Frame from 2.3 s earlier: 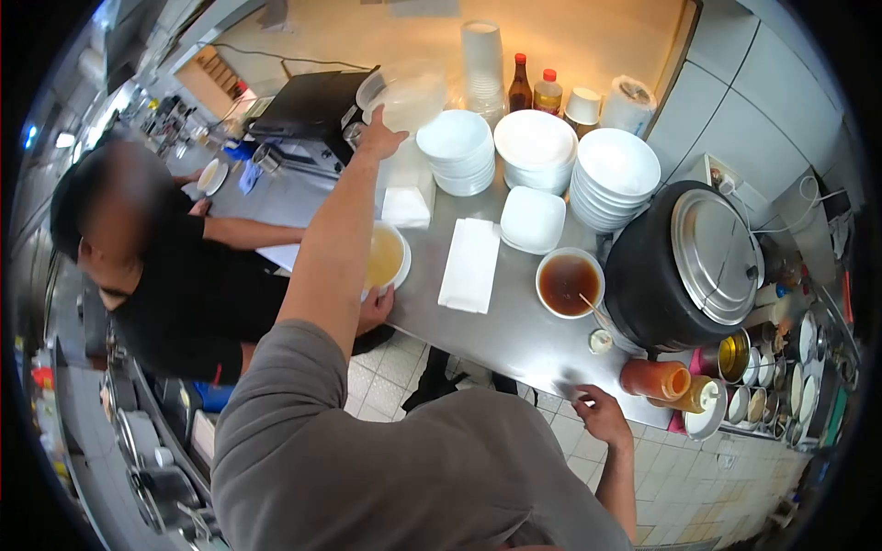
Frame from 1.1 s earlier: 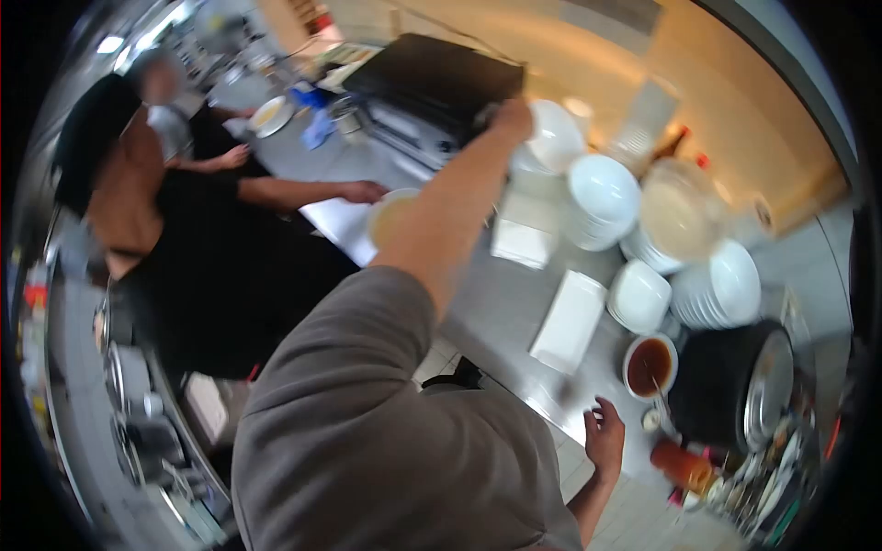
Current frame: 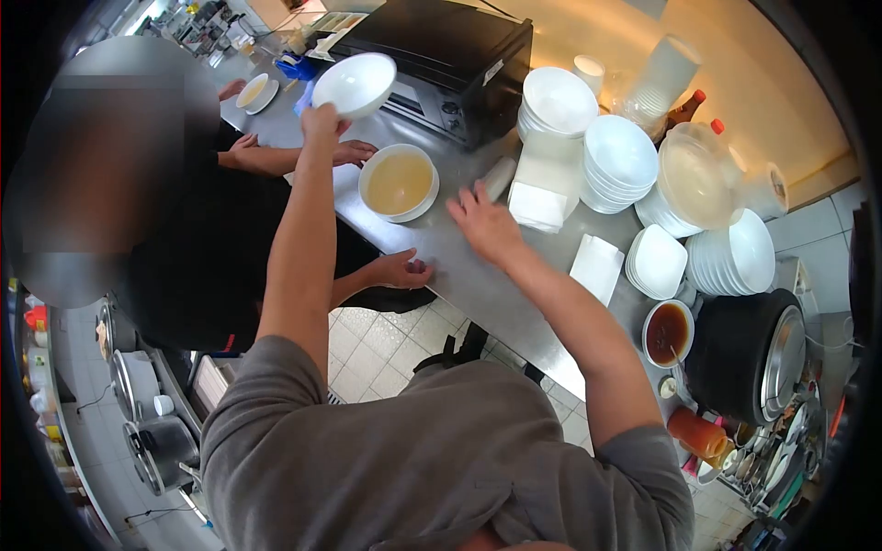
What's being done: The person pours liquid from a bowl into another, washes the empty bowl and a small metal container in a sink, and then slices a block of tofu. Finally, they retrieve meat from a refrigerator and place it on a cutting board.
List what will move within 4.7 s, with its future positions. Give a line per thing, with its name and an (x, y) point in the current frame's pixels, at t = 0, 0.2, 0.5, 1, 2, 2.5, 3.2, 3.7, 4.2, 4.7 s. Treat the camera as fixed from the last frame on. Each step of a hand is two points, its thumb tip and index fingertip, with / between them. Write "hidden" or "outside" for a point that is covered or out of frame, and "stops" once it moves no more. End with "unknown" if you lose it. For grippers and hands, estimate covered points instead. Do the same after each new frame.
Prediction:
large white bowl: (398, 180) (398, 180) (398, 180) (398, 180) (411, 183) (449, 183) (430, 164) (414, 154) (414, 152) (417, 147)
white bowl: (354, 85) (336, 125) (321, 166) (326, 178) (333, 155) (350, 151) (398, 189) (400, 199) (409, 199) (409, 199)
stainless steel thermos: (496, 179) (476, 137) (505, 134) (507, 105) (509, 129) stops
left hand: (335, 102)/(335, 95) (322, 144)/(324, 139) (310, 191)/(306, 189) (316, 203)/(311, 201) (379, 194)/(379, 183) (329, 171)/(339, 172) (373, 199)/(378, 203) (366, 198)/(373, 193) (368, 202)/(372, 192) (362, 183)/(357, 171)
right hand: (466, 218)/(457, 206) (488, 145)/(487, 125) (506, 102)/(506, 93) (478, 120)/(473, 94) (432, 179)/(433, 176) (473, 189)/(477, 186) (455, 163)/(460, 165) (441, 149)/(442, 146) (446, 148)/(449, 146) (450, 138)/(453, 128)

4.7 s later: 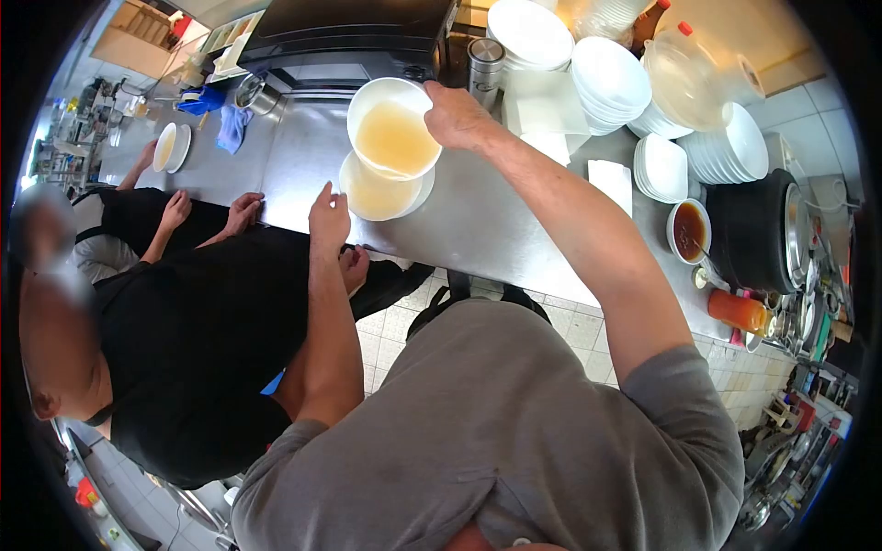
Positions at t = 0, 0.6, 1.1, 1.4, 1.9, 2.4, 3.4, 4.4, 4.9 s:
large white bowl: (394, 128) (387, 124) (372, 122) (439, 149) (554, 229) (560, 231) (560, 231) (729, 372) (773, 410)
white bowl: (531, 32) (531, 32) (531, 32) (531, 32) (537, 32) (528, 27) (280, 141) hidden hidden
left hand: (342, 192)/(327, 180) (351, 132)/(345, 119) (336, 130)/(336, 118) (382, 127)/(385, 106) (533, 26)/(517, 12) (515, 4)/(511, 4) (292, 160)/(279, 158) (741, 406)/(741, 390) (781, 429)/(776, 426)
right hand: (436, 106)/(432, 93) (431, 110)/(422, 87) (422, 146)/(415, 94) (472, 179)/(494, 142) (576, 250)/(563, 248) (631, 349)/(625, 345) (629, 321)/(610, 328) (732, 435)/(724, 419) (672, 472)/(665, 474)

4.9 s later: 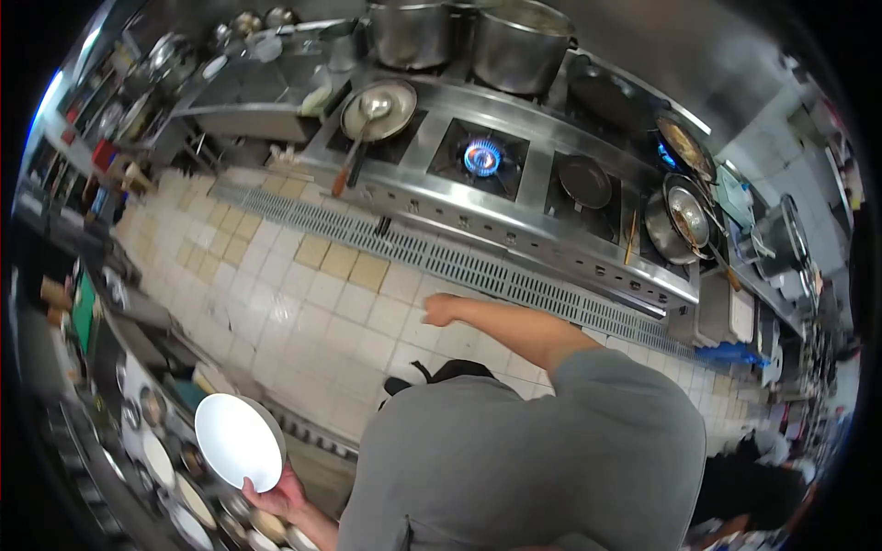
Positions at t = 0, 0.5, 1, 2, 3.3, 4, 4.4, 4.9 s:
large white bowl: (240, 442) (166, 240) (166, 184) (273, 76) (286, 67) (277, 58) (290, 65) (295, 72)
left hand: (245, 477)/(236, 446) (139, 238)/(149, 228) (143, 174)/(151, 171) (255, 61)/(264, 64) (149, 141)/(149, 144) (149, 154)/(155, 154) (167, 153)/(166, 156) (278, 58)/(282, 64)
right hand: (424, 318)/(430, 309) (299, 172)/(305, 181) (213, 109)/(217, 117) (297, 48)/(303, 47) (283, 57)/(286, 51) (271, 54)/(278, 55) (279, 61)/(289, 61) (282, 67)/(292, 66)

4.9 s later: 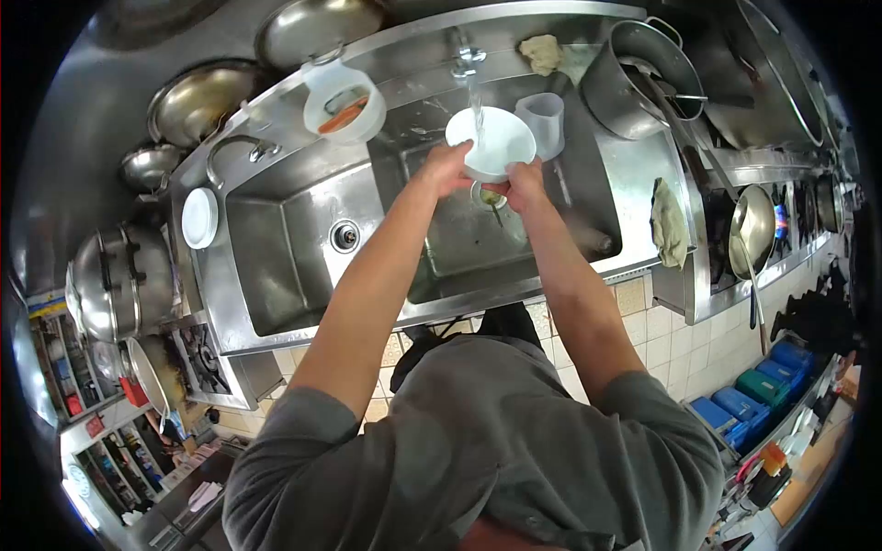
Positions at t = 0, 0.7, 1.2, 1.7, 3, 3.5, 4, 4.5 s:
large white bowl: (491, 142) (481, 157) (493, 143) (506, 152) hidden (499, 334) (278, 204) (308, 237)
small metal sink strainer: (491, 194) hidden hidden (534, 240) (307, 423) (403, 514) (499, 420) (487, 230)
left hand: (472, 139)/(471, 143) (483, 152)/(472, 144) (497, 135)/(490, 131) (486, 144)/(510, 116) (474, 391)/(491, 366) (459, 342)/(484, 317) (266, 236)/(276, 200) (286, 274)/(283, 235)
right hand: (508, 161)/(517, 143) (496, 186)/(493, 192) (499, 176)/(513, 174) (557, 242)/(557, 237) (310, 432)/(309, 431) (401, 523)/(403, 522) (504, 435)/(517, 426) (487, 220)/(493, 219)

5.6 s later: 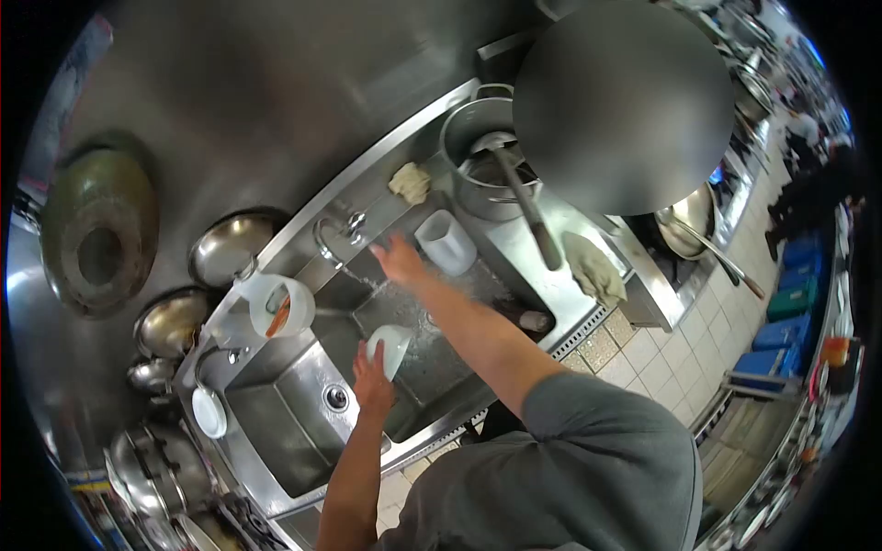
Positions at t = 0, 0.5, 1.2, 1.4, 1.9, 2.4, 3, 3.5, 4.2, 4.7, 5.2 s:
large white bowl: (390, 350) (457, 369) (777, 435) (791, 397) (822, 355) (833, 282) (838, 259) (844, 263) hidden hidden hidden
left hand: (378, 375)/(379, 339) (449, 396)/(408, 371) (777, 425)/(776, 406) (789, 344)/(776, 337) (733, 225)/(724, 227) (729, 216)/(721, 222) (734, 222)/(726, 224) (736, 224)/(730, 226) (823, 232)/(820, 230) (817, 225)/(815, 225) (842, 248)/(839, 247)
right hand: (376, 242)/(394, 235) (694, 424)/(699, 419) (768, 452)/(772, 440) (787, 414)/(798, 408) (820, 366)/(821, 363) (834, 290)/(832, 288) (840, 267)/(840, 267) (847, 275)/(850, 268) unknown

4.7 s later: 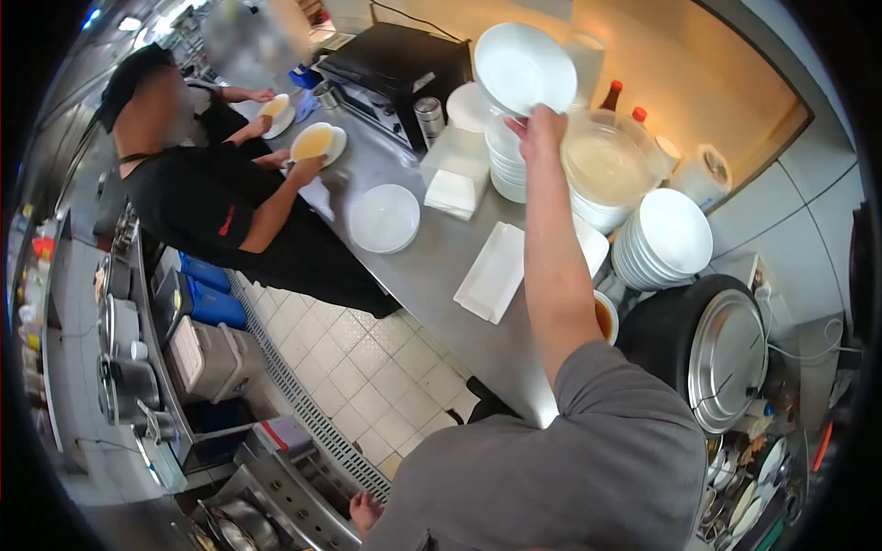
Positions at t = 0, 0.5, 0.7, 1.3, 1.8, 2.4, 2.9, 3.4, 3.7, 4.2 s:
large white bowl: (525, 70) (686, 204) (675, 214) (681, 259) hidden hidden hidden hidden hidden hidden
white bowl: (384, 218) (384, 218) (384, 218) (378, 250) (602, 496) outside hidden hidden hidden hidden
left hand: (365, 482)/(365, 482) (372, 349)/(371, 338) (365, 271)/(367, 266) (366, 278)/(370, 261) (571, 534)/(592, 501) unknown
right hand: (537, 103)/(551, 91) (691, 233)/(725, 232) (692, 237)/(719, 235) (678, 349)/(700, 335) outside outside outside unknown

